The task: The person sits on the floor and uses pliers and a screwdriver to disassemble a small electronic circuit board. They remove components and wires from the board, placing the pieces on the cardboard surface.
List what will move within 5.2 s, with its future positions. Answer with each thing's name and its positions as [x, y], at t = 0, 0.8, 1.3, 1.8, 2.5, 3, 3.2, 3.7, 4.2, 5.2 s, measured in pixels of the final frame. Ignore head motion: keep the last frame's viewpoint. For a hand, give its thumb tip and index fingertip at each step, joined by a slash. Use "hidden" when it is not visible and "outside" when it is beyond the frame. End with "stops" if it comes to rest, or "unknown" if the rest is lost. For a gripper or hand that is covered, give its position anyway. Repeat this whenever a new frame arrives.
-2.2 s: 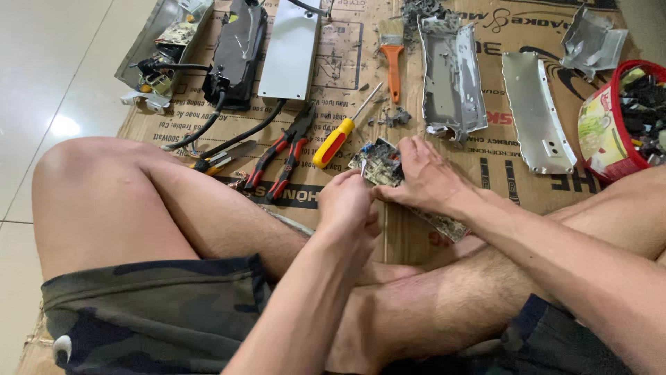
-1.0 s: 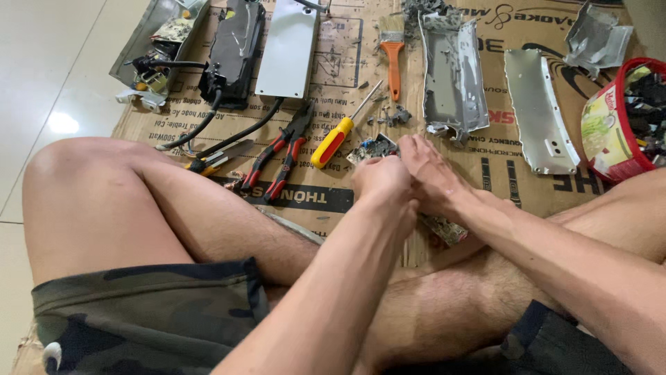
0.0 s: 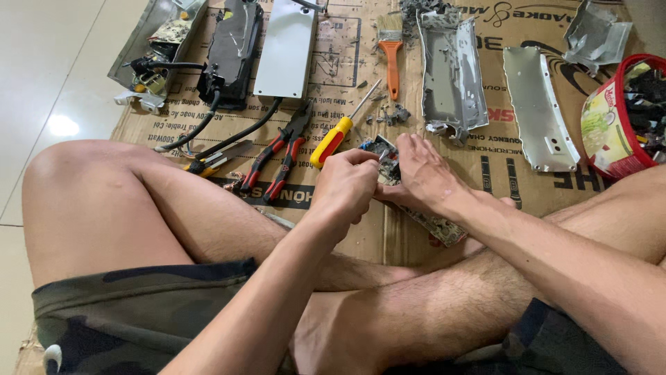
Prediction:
left hand: [369, 164]/[373, 157] [365, 162]/[369, 155] [367, 162]/[371, 156] [367, 160]/[369, 155] [371, 157]/[373, 153] [367, 168]/[367, 160] [372, 165]/[368, 157] [370, 154]/[376, 152] [389, 175]/[389, 167] [367, 164]/[378, 165]
right hand: [376, 159]/[391, 156] [366, 185]/[392, 156] [366, 188]/[391, 154] [368, 184]/[391, 154] [389, 149]/[386, 157] [382, 157]/[389, 169] [371, 187]/[392, 160] [369, 175]/[390, 153] [387, 162]/[386, 165] [374, 187]/[396, 157]

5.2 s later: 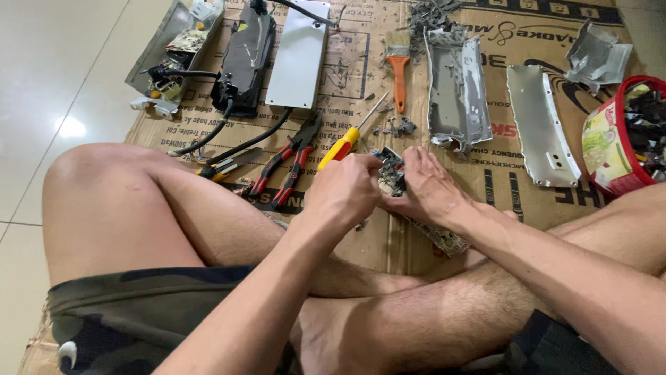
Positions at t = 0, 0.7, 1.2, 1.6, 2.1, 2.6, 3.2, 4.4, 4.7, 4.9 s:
circuit board with grey residue: [416, 201] [414, 200] [413, 201] [414, 200] [416, 202] [413, 202] [414, 202] [428, 180] stops
left hand: [375, 175]/[385, 176] [376, 183]/[384, 185] [380, 185]/[386, 190] [384, 178]/[386, 187] [371, 177]/[381, 174] [364, 193]/[372, 176] [373, 197]/[377, 185] [341, 180]/[348, 176] [349, 171]/[351, 167] [346, 171]/[348, 168]
right hand: [380, 197]/[402, 168] [379, 199]/[401, 168] [379, 203]/[400, 168] [381, 205]/[398, 172] [372, 200]/[403, 170] [378, 205]/[402, 170] [389, 192]/[400, 171] [379, 197]/[383, 151] stops

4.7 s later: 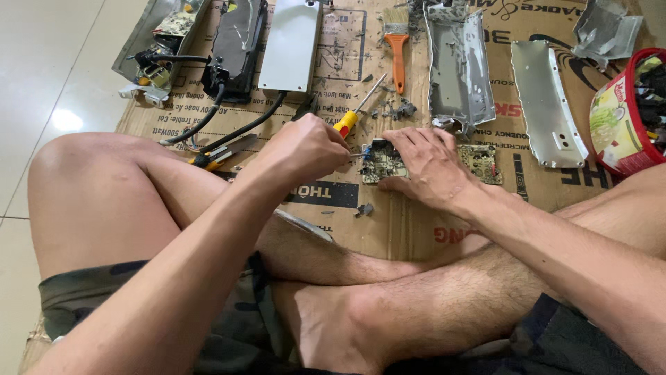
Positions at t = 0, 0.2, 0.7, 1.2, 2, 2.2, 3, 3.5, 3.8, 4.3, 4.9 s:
left hand: [348, 155]/[351, 151] [345, 155]/[347, 152] [348, 151]/[349, 145] [353, 133]/[350, 139] [344, 166]/[351, 164] [344, 168]/[349, 164] [363, 151]/[352, 155] [352, 162]/[357, 166] [340, 165]/[349, 168] [344, 158]/[341, 150] [346, 164]/[341, 169]

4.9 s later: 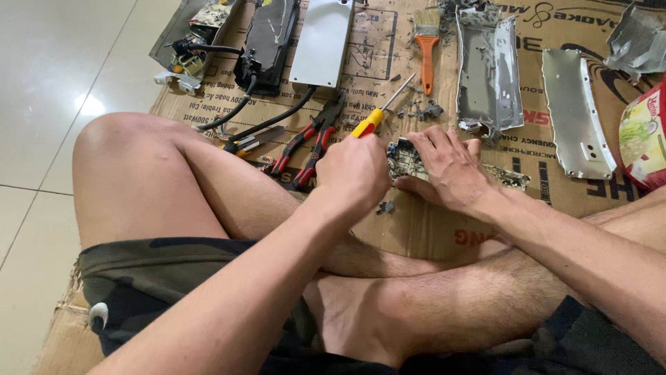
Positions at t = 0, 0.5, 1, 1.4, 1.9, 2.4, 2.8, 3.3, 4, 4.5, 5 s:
circuit board with grey residue: [457, 171] [454, 170] [450, 166] [456, 164] [457, 163] [461, 160] [459, 161] [460, 160] [464, 157] [473, 153] [480, 155]
small amber-handled screwdriver: hidden [378, 157] [366, 158] [366, 162] [371, 169] [360, 157] [363, 161] [365, 163] [366, 174] stops
left hand: [374, 160]/[367, 165] [373, 161]/[375, 161] [360, 161]/[362, 161] [354, 180]/[361, 167] [368, 177]/[360, 162] [354, 178]/[346, 165] [356, 180]/[349, 168] [359, 176]/[351, 166] [347, 160]/[329, 140] [423, 110]/[426, 101] [416, 101]/[410, 98]
right hand: [395, 179]/[409, 137] [391, 180]/[410, 138] [396, 180]/[408, 136] [410, 170]/[395, 140] [407, 169]/[412, 147] [410, 167]/[395, 140] [408, 165]/[413, 152] [415, 144]/[427, 127] [447, 182]/[460, 132] [455, 171]/[471, 156] [468, 164]/[480, 151]

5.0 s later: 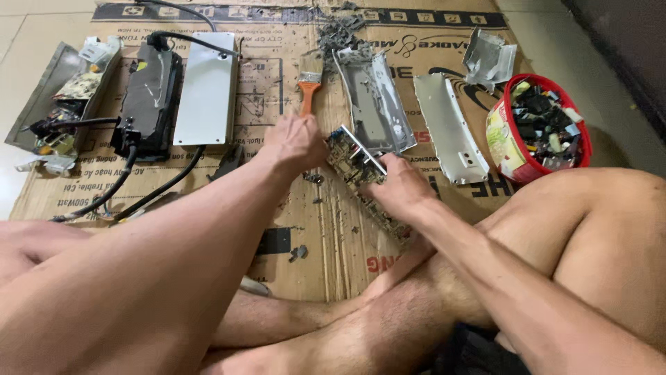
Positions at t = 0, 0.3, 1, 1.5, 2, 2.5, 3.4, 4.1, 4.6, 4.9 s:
circuit board with grey residue: [373, 182] [364, 185] [340, 209] [344, 207] [351, 208] [348, 203] [344, 205] [348, 201] [353, 216] [353, 216]
small amber-handled screwdriver: [229, 247] [229, 247] [229, 247] [229, 247] [229, 247] [229, 247] [229, 247] [225, 228] [248, 239] [258, 232]
orange-handled paintbrush: [308, 94] [274, 118] [221, 186] [273, 207] [218, 187] [149, 188] stops
left hand: [312, 137]/[309, 134] [285, 152]/[273, 143] [246, 177]/[244, 184] [254, 184]/[261, 194] [226, 169]/[234, 172] [243, 201]/[223, 190] [232, 222]/[226, 206] [226, 231]/[229, 213] [269, 235]/[261, 226] [271, 240]/[285, 234]
right hand: [367, 190]/[377, 175] [365, 191]/[367, 177] [334, 210]/[342, 211] [341, 193]/[337, 201] [349, 184]/[348, 190] [331, 192]/[361, 185] [313, 220]/[317, 174] [310, 208]/[331, 164] [311, 218]/[336, 175] [315, 216]/[338, 179]

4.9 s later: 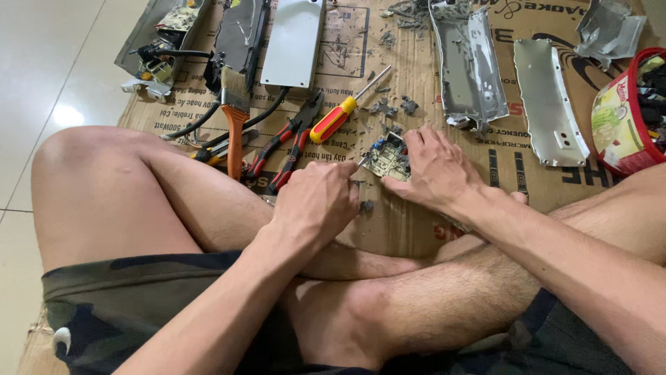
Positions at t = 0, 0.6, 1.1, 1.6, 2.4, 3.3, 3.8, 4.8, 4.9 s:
circuit board with grey residue: [424, 181] [422, 183] [422, 182] [421, 180] [422, 186] [416, 191] stops
small amber-handled screwdriver: [356, 167] [357, 161] [362, 153] [352, 165] hidden hidden hidden [386, 156] [382, 160]
left hand: [343, 188]/[354, 188] [354, 190]/[358, 169] [354, 171]/[364, 165] [345, 193]/[354, 172] [367, 180]/[374, 172] [393, 179]/[389, 167] [387, 175]/[382, 162] [394, 169]/[404, 168] [388, 168]/[390, 156]
right hand: [382, 177]/[409, 144] [380, 177]/[408, 139] [381, 179]/[407, 141] [379, 179]/[409, 140] [383, 182]/[403, 145] [402, 178]/[405, 157] [410, 173]/[412, 156] [408, 190]/[408, 151] [412, 176]/[407, 154]

